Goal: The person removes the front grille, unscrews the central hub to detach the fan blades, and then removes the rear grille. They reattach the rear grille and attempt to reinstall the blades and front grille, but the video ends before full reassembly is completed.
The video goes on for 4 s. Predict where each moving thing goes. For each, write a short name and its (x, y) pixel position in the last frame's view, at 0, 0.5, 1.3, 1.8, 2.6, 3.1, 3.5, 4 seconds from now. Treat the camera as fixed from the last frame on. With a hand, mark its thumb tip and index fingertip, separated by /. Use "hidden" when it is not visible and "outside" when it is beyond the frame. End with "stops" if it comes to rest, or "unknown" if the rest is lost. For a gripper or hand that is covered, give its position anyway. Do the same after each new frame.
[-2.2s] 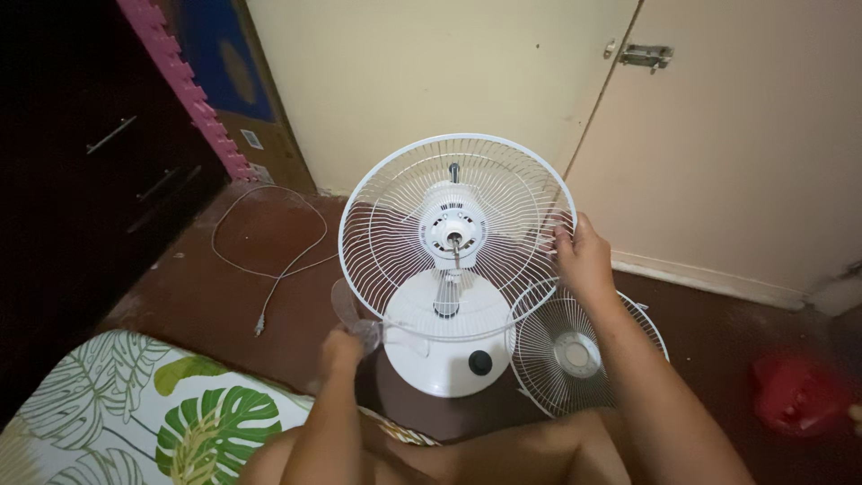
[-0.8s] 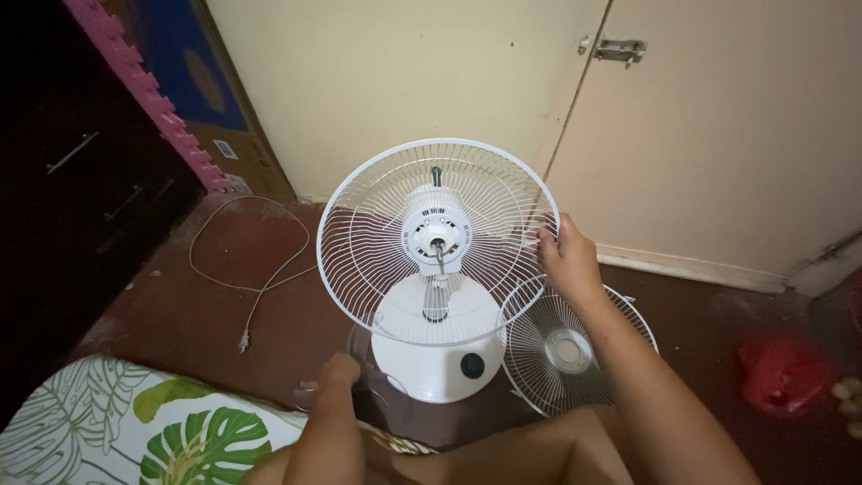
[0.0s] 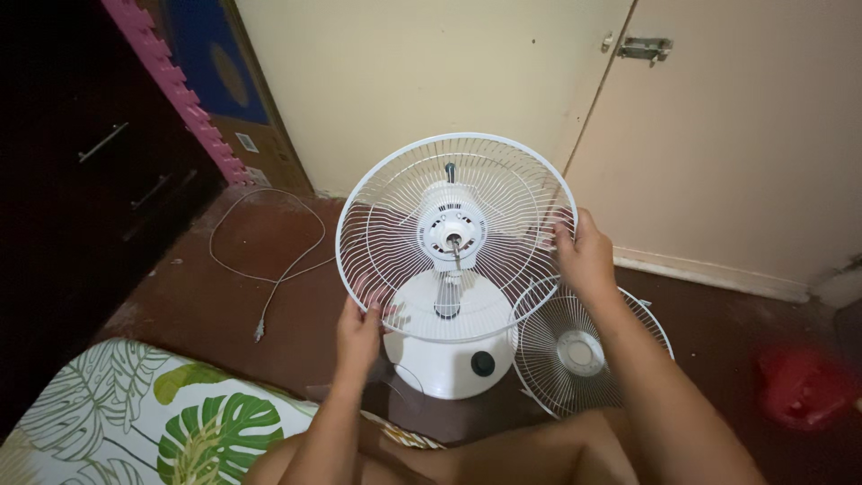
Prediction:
right hand: (556, 223)/(566, 210) (468, 257)/(454, 231) (450, 255)/(447, 232) (449, 254)/(455, 225) (455, 252)/(453, 231) (441, 258)/(457, 227) (429, 247)/(454, 234) (440, 253)/(450, 235)

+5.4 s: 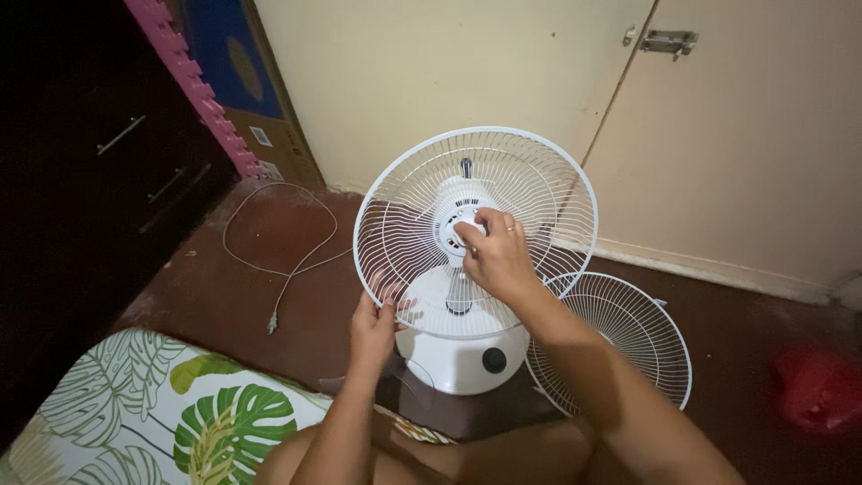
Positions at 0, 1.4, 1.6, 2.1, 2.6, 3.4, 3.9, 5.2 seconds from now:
right hand: (468, 251)/(458, 230) (463, 252)/(473, 221) (471, 254)/(463, 226) (467, 260)/(469, 221) (473, 254)/(459, 238) (465, 256)/(463, 228) (459, 260)/(472, 217) (454, 256)/(460, 225)

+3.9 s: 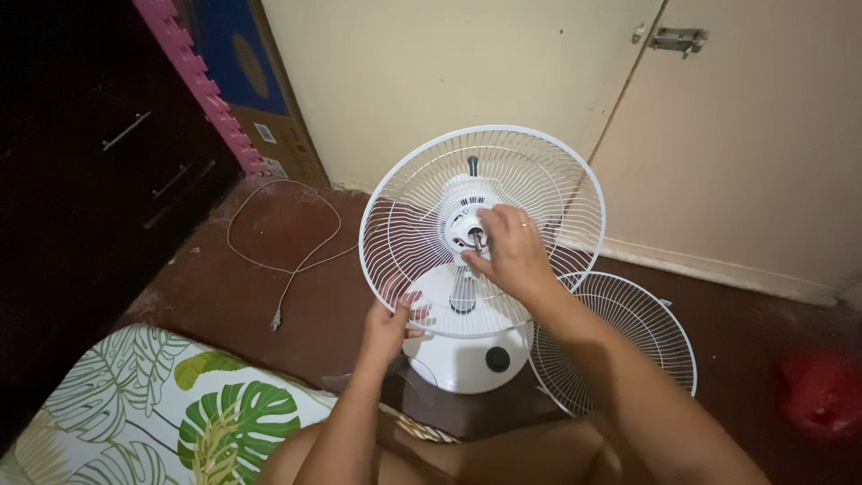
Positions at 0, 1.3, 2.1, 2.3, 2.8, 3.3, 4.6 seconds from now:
right hand: (465, 257)/(479, 213) (460, 253)/(466, 222) (463, 254)/(468, 223) (462, 253)/(459, 232) (471, 254)/(484, 220) (465, 255)/(476, 213) (459, 253)/(466, 219)

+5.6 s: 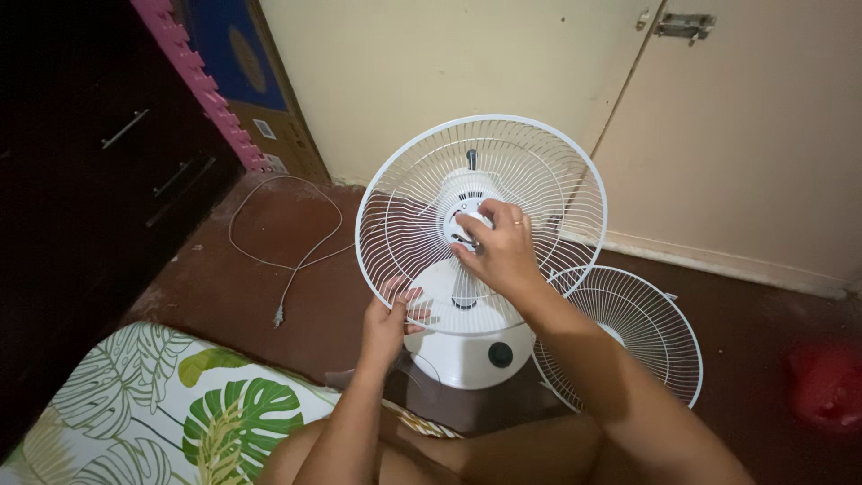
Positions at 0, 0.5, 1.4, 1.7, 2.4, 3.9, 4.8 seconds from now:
right hand: (456, 251)/(462, 217) (466, 251)/(484, 217) (463, 249)/(478, 217) (457, 250)/(468, 216) (455, 251)/(469, 216) (464, 251)/(485, 217) (468, 251)/(493, 214)

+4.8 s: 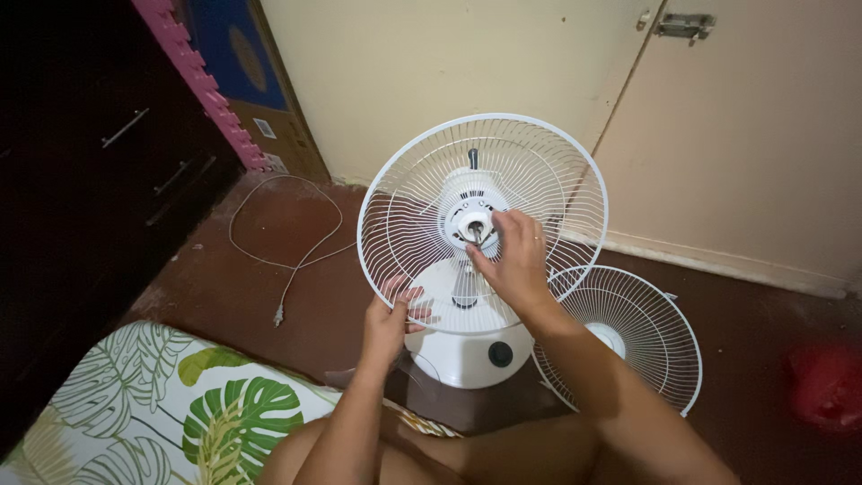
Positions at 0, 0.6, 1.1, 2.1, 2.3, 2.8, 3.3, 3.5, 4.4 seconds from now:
right hand: (468, 250)/(494, 213) (460, 241)/(465, 215) (469, 253)/(492, 221) (470, 262)/(494, 225) (464, 254)/(486, 217) (468, 247)/(474, 215) (469, 259)/(493, 224) (463, 249)/(479, 215) (464, 249)/(478, 209)

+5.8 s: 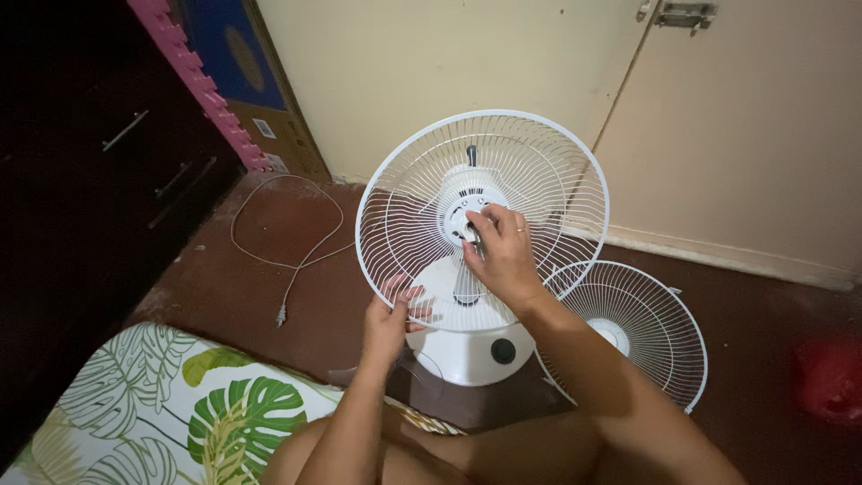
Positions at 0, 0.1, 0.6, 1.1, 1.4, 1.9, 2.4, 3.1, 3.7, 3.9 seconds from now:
white plastic lock nut: (473, 228) (473, 228) (471, 229) (468, 274) (439, 396) (457, 362) stops
right hand: (467, 244)/(469, 213) (467, 245)/(470, 214) (466, 247)/(466, 218) (461, 286)/(465, 260) (447, 414)/(430, 389) (463, 388)/(449, 368) (465, 364)/(460, 358) (455, 367)/(457, 342) (589, 291)/(582, 295) (591, 278)/(602, 263)

